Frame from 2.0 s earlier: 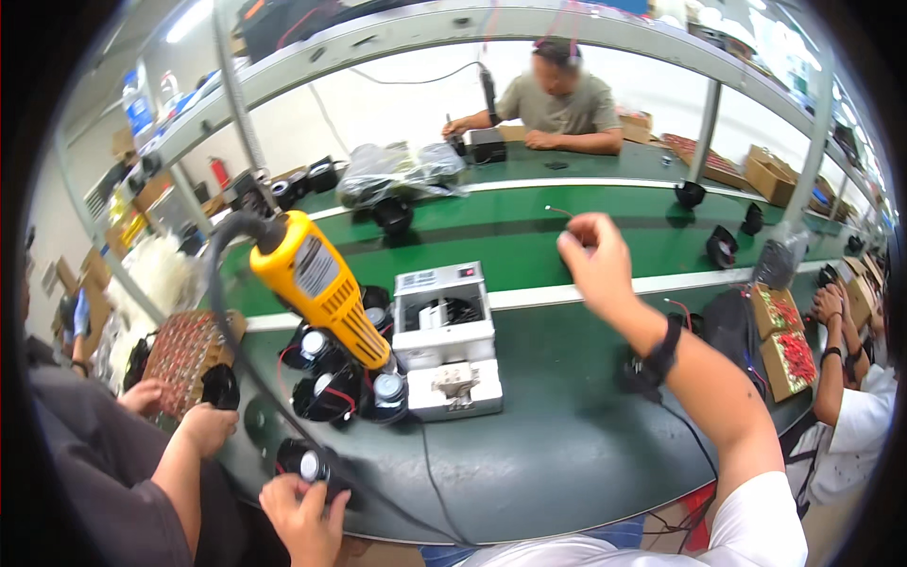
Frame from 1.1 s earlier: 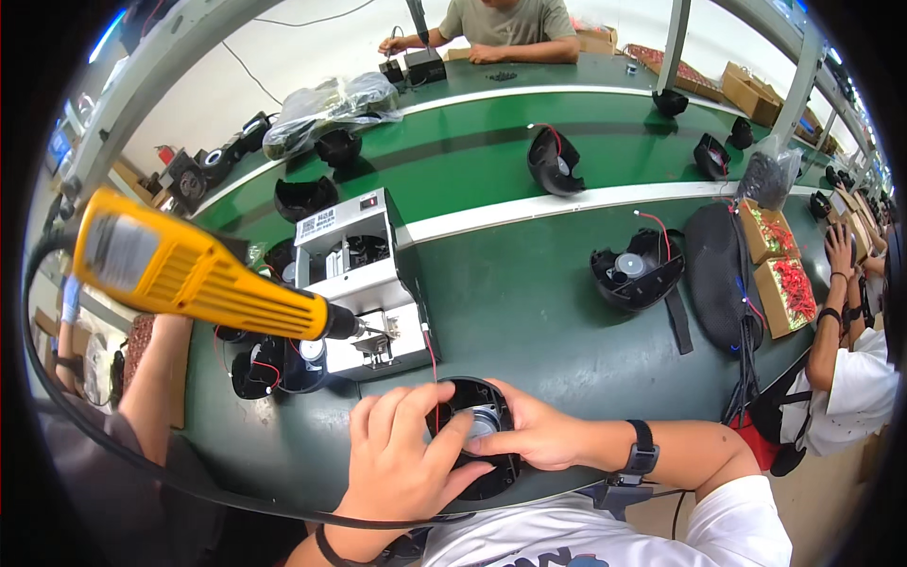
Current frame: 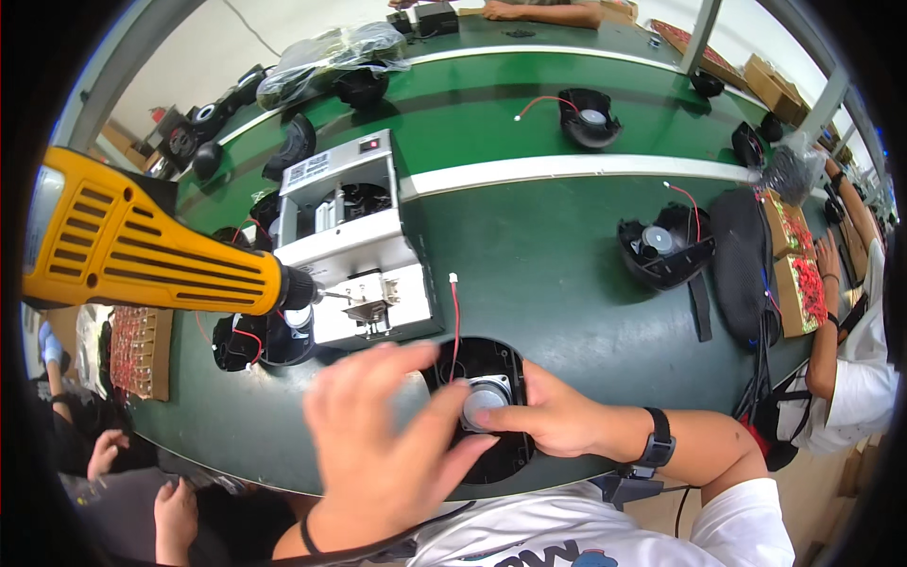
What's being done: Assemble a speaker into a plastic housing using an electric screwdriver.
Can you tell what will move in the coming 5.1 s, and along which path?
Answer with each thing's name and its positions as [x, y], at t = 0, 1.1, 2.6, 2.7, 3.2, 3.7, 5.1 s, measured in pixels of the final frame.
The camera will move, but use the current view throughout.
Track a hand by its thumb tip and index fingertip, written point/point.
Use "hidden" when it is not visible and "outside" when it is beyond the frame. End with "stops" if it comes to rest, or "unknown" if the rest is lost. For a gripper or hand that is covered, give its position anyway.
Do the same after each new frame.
yellow electric screwdriver: [159, 248] [159, 318] [273, 496] [186, 457] [185, 246] [281, 296] [133, 340]
black speaker housing with red wire: [482, 408] [497, 381] [496, 383] [489, 393] [505, 387] [510, 388] [528, 217]
left hand: [457, 445]/[428, 402] [53, 286]/[226, 231] outside/[454, 469] unknown
right hand: [473, 421]/[451, 365] [476, 389]/[462, 344] [468, 394]/[458, 350] [473, 392]/[460, 348] [470, 391]/[456, 353] [471, 387]/[456, 352] [534, 213]/[529, 209]

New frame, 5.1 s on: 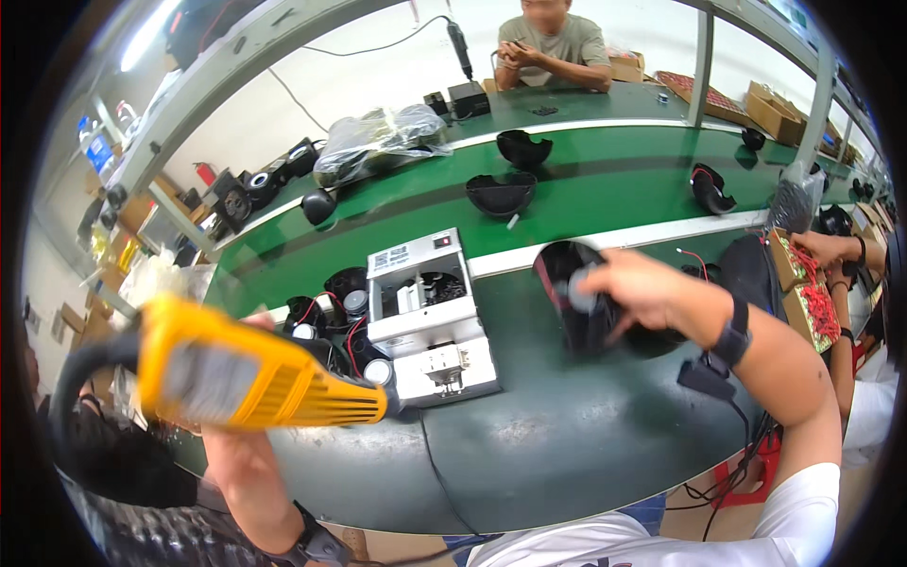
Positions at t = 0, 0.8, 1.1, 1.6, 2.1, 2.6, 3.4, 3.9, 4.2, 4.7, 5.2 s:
yellow electric screwdriver: [255, 376] [243, 299] [243, 299] [243, 299] [243, 299] [243, 299] [243, 299] [243, 299] [243, 299] [259, 300] [297, 266]
black speaker housing with red wire: [578, 295] [596, 206] stops
black speaker housing with red wire: hidden [319, 395] [324, 462] [438, 474] [480, 444] [532, 445] [532, 450] [533, 451] [534, 451] [528, 445] [529, 440]
black speaker housing with red wire: [302, 323] [302, 323] [302, 323] [302, 323] [285, 426] [317, 411] [348, 396] stops
left hand: [229, 446]/[239, 320] [318, 436]/[305, 414] [302, 504]/[302, 486] [357, 464]/[294, 438] [319, 450]/[305, 436] [336, 443]/[316, 419] [530, 467]/[521, 436] unknown
right hand: [582, 289]/[578, 285] [532, 263]/[539, 253] [493, 432]/[490, 443] [441, 469]/[424, 457] [484, 444]/[463, 425] [538, 451]/[517, 409] [530, 457]/[511, 409] [529, 456]/[511, 411] [529, 454]/[511, 410] [529, 447]/[511, 409] [533, 439]/[517, 406]

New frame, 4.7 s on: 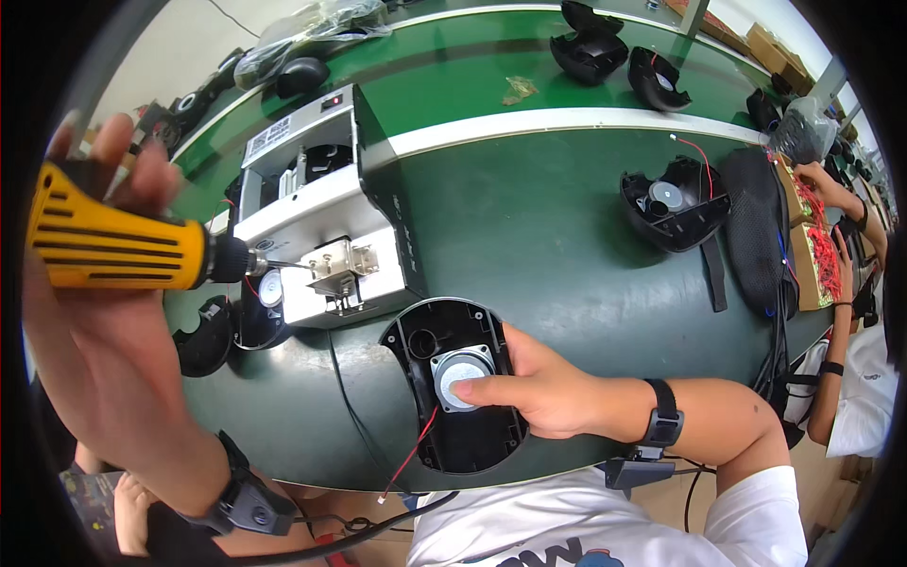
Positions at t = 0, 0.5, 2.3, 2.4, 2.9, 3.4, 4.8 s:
yellow electric screwdriver: [116, 238] [155, 183] [160, 435] [158, 437] [160, 432] [161, 418] [196, 448]
right hand: [457, 390]/[436, 333] [463, 377]/[445, 328] [444, 396]/[433, 330] [443, 396]/[433, 327] [444, 398]/[436, 328] [448, 393]/[441, 326] [445, 373]/[436, 324]

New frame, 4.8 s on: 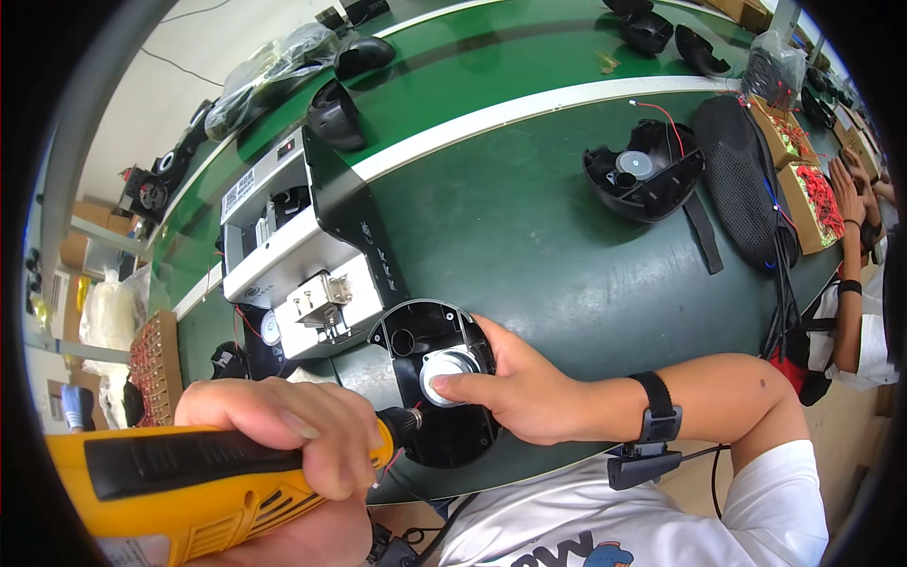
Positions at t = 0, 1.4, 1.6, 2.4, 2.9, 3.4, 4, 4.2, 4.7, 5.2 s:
yellow electric screwdriver: [213, 482] [129, 414] [144, 376] [112, 456] [80, 365] [114, 294] [113, 428] [140, 365] [172, 386] [165, 423]

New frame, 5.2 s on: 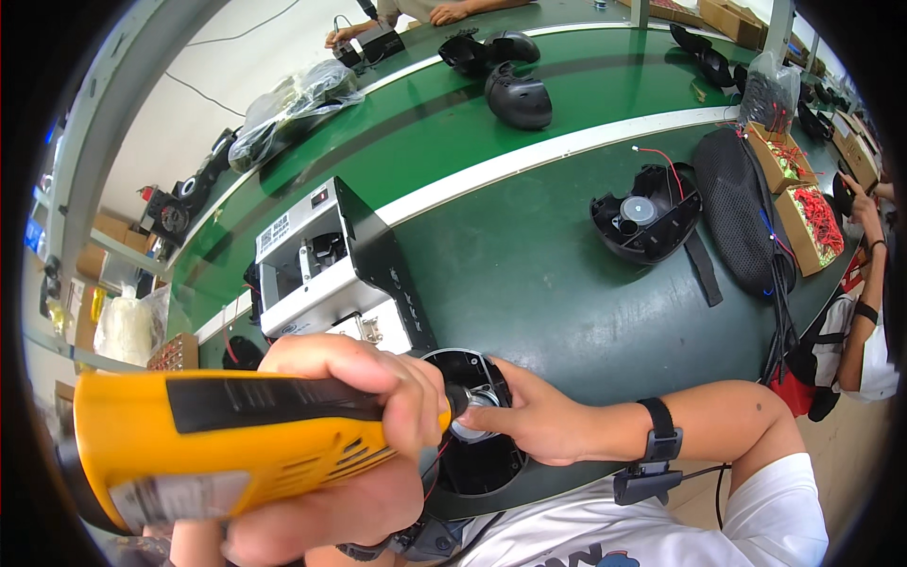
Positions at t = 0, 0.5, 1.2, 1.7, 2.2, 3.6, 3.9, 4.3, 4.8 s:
yellow electric screwdriver: [255, 432] [243, 422] [241, 391] [241, 388] [209, 425] [181, 310] [169, 448] [244, 371] [257, 439]
left hand: outside/[351, 355] [168, 521]/[291, 340] [166, 473]/[277, 319] [164, 466]/[280, 323] [136, 514]/[202, 359] [104, 341]/[213, 250] [94, 502]/[159, 336] [168, 482]/[315, 306] outside/[392, 356]
right hand: [461, 415]/[447, 381] [459, 417]/[444, 379] [460, 416]/[447, 378] [462, 415]/[450, 376] [467, 405]/[455, 376] [473, 401]/[461, 364] [471, 404]/[459, 364] [468, 401]/[459, 366] [463, 403]/[454, 357]

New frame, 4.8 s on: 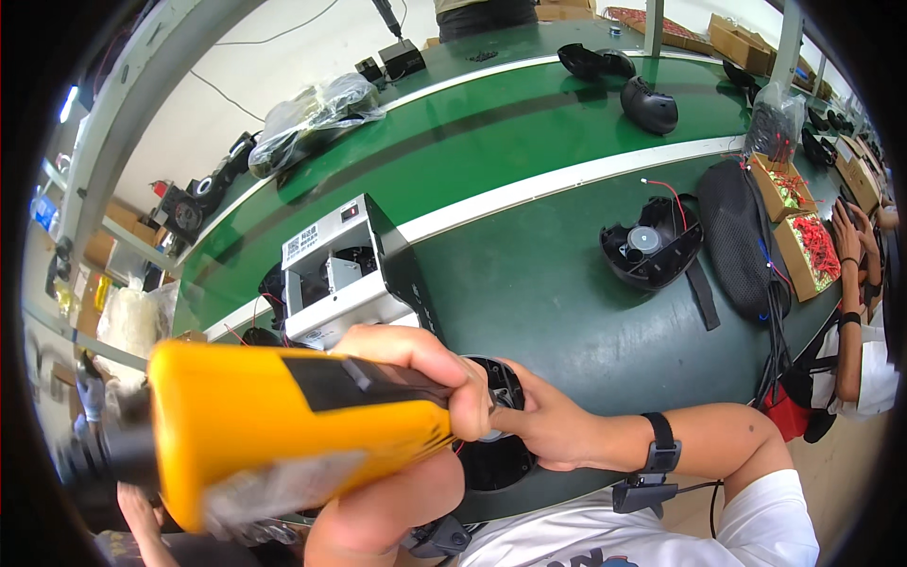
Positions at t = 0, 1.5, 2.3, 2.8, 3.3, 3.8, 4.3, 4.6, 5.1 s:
yellow electric screwdriver: [305, 425] [190, 380] [190, 380] [190, 380] [190, 380] [190, 380] [190, 380] [209, 344] [214, 313]
black speaker housing with red wire: [490, 422] [520, 145] [547, 138] stops
black speaker housing with red wire: [302, 325] [302, 325] [343, 499] [483, 369] [480, 354] [461, 360] [482, 343] [490, 341] [483, 338]
left hand: [331, 553]/[434, 356] [359, 513]/[268, 478] [465, 483]/[389, 440] [484, 486]/[440, 442] [501, 444]/[493, 399] [492, 445]/[485, 399] [260, 515]/[268, 450] [128, 364]/[173, 268] [114, 315]/[229, 268]
right hand: [477, 412]/[469, 368] [525, 129]/[556, 135] [495, 371]/[435, 387] [496, 423]/[485, 362] [499, 428]/[493, 375] [495, 429]/[486, 370] [496, 419]/[483, 374] [497, 409]/[488, 365] [498, 395]/[494, 348]

